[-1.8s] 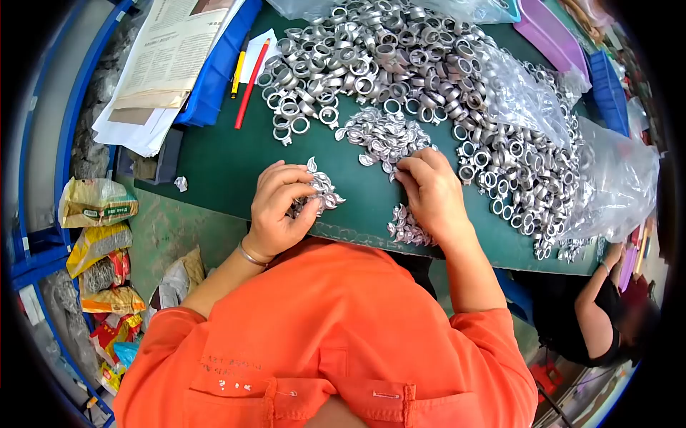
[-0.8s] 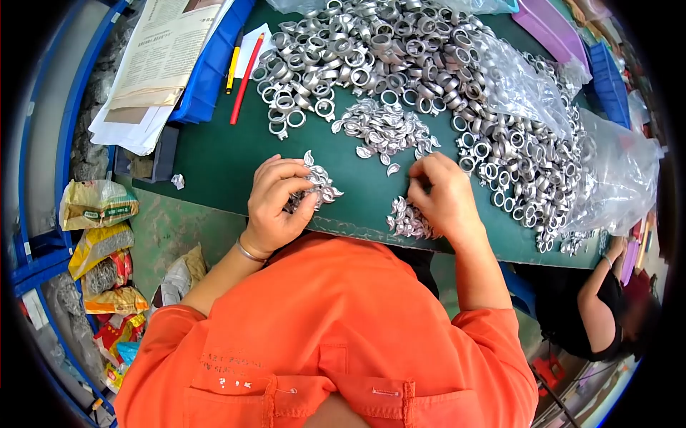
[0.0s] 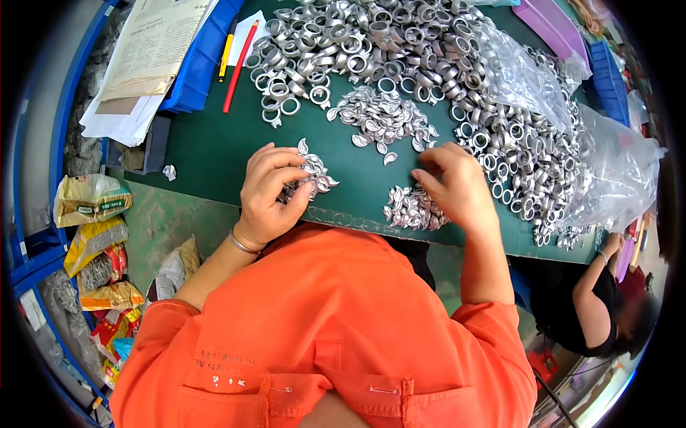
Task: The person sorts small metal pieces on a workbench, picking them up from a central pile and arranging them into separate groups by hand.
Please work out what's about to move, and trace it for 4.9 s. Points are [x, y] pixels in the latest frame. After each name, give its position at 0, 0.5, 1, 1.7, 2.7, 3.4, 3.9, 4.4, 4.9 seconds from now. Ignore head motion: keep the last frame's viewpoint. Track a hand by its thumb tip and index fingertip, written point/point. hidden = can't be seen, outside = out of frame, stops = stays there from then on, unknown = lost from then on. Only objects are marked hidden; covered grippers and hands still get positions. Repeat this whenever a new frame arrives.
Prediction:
silver leaf-shaped metal piece: [390, 158] [390, 158] [390, 158] [390, 158] [390, 158] [390, 158] [396, 174] hidden hidden
left hand: [306, 181]/[302, 173] [307, 182]/[301, 174] [306, 181]/[301, 174] [293, 174]/[286, 158] [301, 177]/[292, 162] [294, 168]/[290, 160] stops
right hand: [423, 170]/[426, 162] [429, 171]/[433, 165] [424, 154]/[425, 146] [405, 171]/[417, 163] [406, 161]/[399, 153] [411, 169]/[409, 160] [411, 172]/[401, 166] [390, 163]/[402, 161] [420, 185]/[415, 175]

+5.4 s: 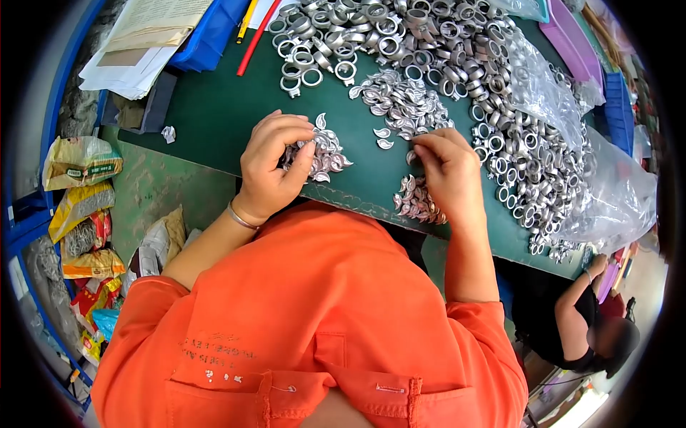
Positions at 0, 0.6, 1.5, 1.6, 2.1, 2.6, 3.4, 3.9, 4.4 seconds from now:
silver leaf-shaped metal piece: [383, 133] [383, 133] [383, 133] [383, 133] [350, 158] hidden hidden hidden hidden
silver leaf-shaped metal piece: [385, 143] [331, 161] hidden hidden hidden hidden hidden hidden hidden
left hand: [307, 143]/[309, 134] [286, 134]/[300, 127] [295, 134]/[302, 129] [295, 134]/[303, 130] [299, 138]/[305, 131] [313, 146]/[316, 137] [300, 140]/[304, 127] [300, 139]/[304, 129] unknown
right hand: [422, 148]/[419, 140] [353, 160]/[356, 151] [421, 171]/[415, 161] [407, 153]/[401, 142] [371, 162]/[364, 156] [415, 147]/[410, 137] [410, 144]/[424, 144] [430, 149]/[427, 138] [408, 153]/[415, 143]

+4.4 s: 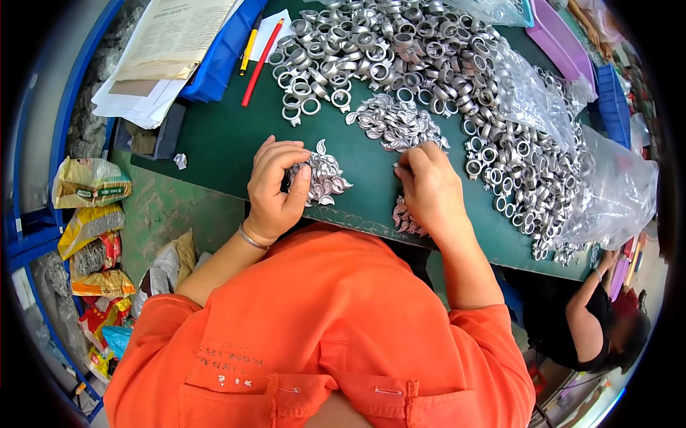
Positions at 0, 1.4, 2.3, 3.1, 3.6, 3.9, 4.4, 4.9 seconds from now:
silver leaf-shaped metal piece: hidden hidden [395, 160] [420, 168] hidden hidden hidden hidden
right hand: [403, 172]/[410, 162] [400, 161]/[411, 160] [400, 156]/[397, 148] [426, 165]/[428, 156] [400, 163]/[402, 156] [401, 171]/[399, 163] [365, 160]/[357, 152] [381, 170]/[397, 165]

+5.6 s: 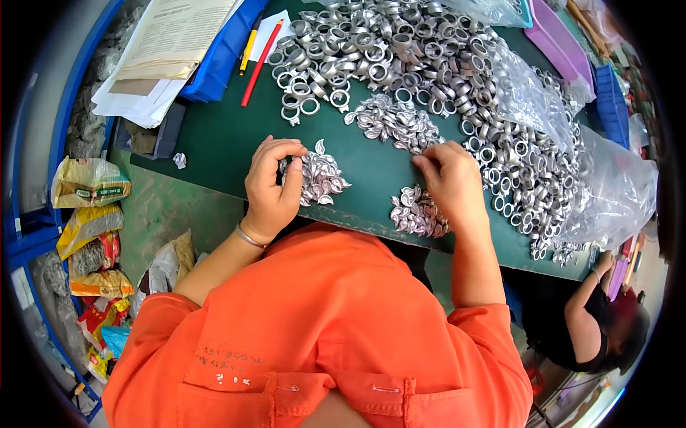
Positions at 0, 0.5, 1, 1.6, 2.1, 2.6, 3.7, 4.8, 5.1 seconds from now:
right hand: [425, 159]/[427, 153] [424, 173]/[424, 163] [434, 157]/[435, 150] [424, 169]/[415, 161] [442, 175]/[443, 169] [426, 166]/[430, 163] [429, 175]/[429, 169] [441, 164]/[436, 157] [430, 167]/[438, 161]

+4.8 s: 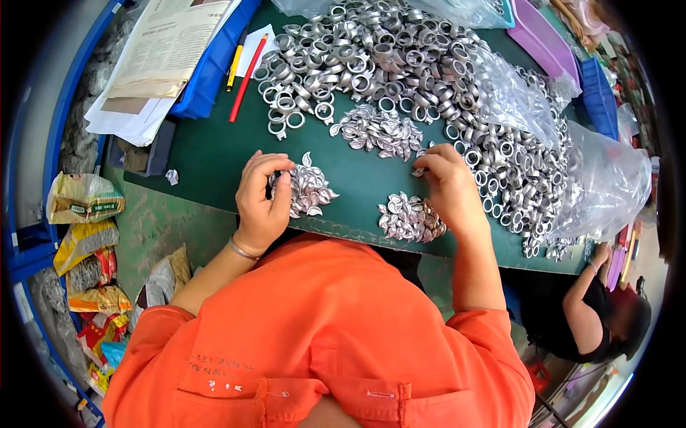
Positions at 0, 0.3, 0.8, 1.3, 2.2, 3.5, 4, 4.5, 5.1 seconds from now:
right hand: [426, 170]/[421, 164] [416, 174]/[423, 167] [427, 153]/[425, 143] [421, 163]/[430, 160] [436, 146]/[437, 142] [332, 183]/[325, 173] [402, 168]/[383, 154] [386, 177]/[385, 166] [391, 180]/[400, 174]

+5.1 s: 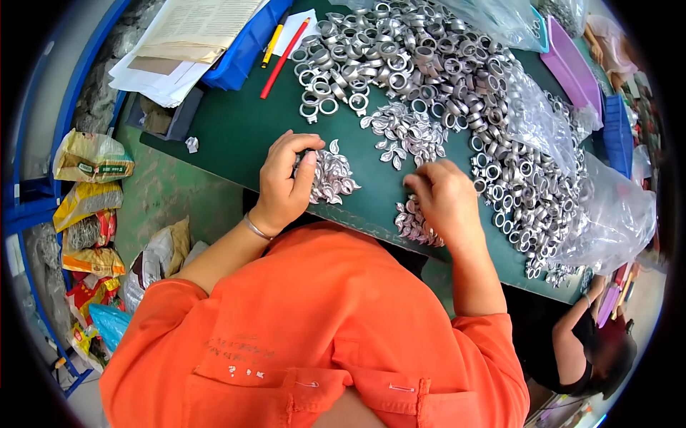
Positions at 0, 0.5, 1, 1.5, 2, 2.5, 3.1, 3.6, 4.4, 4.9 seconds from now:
silver leaf-shaped metal piece: hidden hidden [400, 161] [356, 174] [355, 165] stops
left hand: [311, 155]/[318, 143] [304, 153]/[306, 137] unknown
right hand: [413, 180]/[423, 176] [361, 170]/[357, 162] [408, 169]/[403, 159] [358, 182]/[356, 170] [385, 160]/[378, 153] [400, 162]/[400, 155] [419, 201]/[416, 190] [414, 186]/[401, 181] [422, 171]/[422, 164] [418, 176]/[418, 169]

